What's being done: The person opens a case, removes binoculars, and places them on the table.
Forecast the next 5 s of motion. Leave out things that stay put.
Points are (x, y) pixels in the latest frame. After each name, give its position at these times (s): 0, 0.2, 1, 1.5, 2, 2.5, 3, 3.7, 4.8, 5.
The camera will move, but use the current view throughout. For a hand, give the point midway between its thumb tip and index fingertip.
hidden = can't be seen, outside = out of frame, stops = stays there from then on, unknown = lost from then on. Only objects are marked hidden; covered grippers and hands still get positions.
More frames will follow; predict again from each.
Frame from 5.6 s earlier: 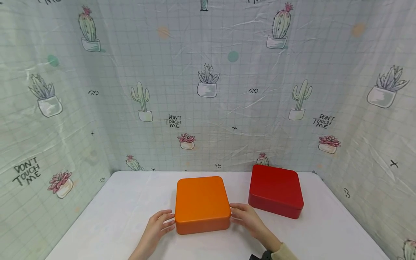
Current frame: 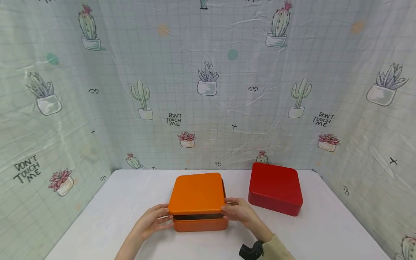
orange square lid: (198, 194) (196, 192) (189, 193) (179, 196) (167, 199) (154, 198) (146, 197) (141, 203) stops
left hand: (168, 207) (167, 206) (157, 210) (147, 212) (135, 216) (120, 216) (109, 213) (105, 215) (101, 214) (100, 214)
right hand: (221, 205) (220, 204) (214, 204) (205, 207) (197, 208) (185, 205) (177, 202) (167, 207) (161, 211) (161, 212)

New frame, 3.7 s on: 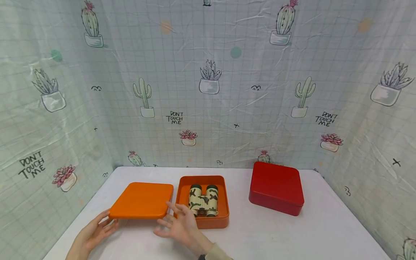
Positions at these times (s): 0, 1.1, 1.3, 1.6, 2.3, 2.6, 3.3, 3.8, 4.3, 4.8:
left hand: (107, 212) (103, 211) (102, 211) (103, 213) (104, 210) (109, 210) (131, 205) (156, 205) (180, 218) (191, 215)
right hand: (169, 205) (163, 208) (162, 210) (163, 212) (170, 210) (178, 209) (208, 206) (222, 206) (230, 201) (225, 212)

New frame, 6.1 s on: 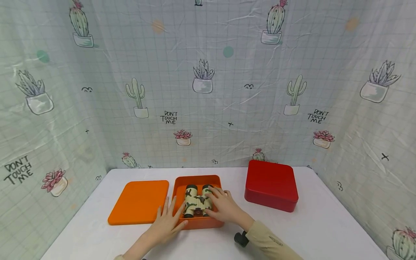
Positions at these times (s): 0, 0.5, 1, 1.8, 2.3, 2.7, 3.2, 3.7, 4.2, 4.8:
camouflage binoculars: (199, 201) (199, 201) (198, 201) (199, 201) (200, 198) (201, 197) (205, 193) (212, 197) (218, 201) (229, 210)

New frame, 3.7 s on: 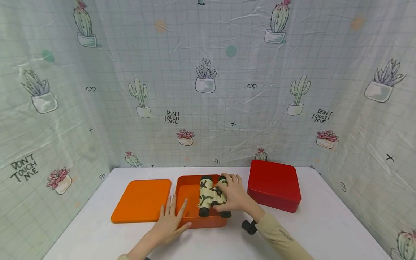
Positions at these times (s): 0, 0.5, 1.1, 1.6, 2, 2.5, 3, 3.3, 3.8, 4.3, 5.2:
camouflage binoculars: (214, 196) (221, 200) (232, 210) (241, 216) (247, 221) (250, 226) stops

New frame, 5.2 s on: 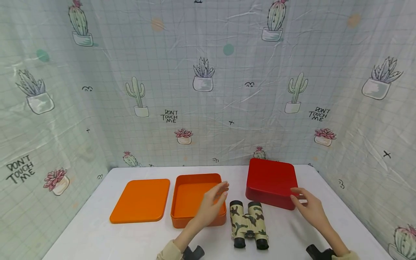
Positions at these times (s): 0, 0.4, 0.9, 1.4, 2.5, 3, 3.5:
left hand: (227, 188) (234, 186) (235, 184) (239, 182) (237, 184) (236, 183) (236, 181)
right hand: (291, 195) (299, 192) (299, 193) (299, 193) (296, 195) (298, 189) (299, 187)

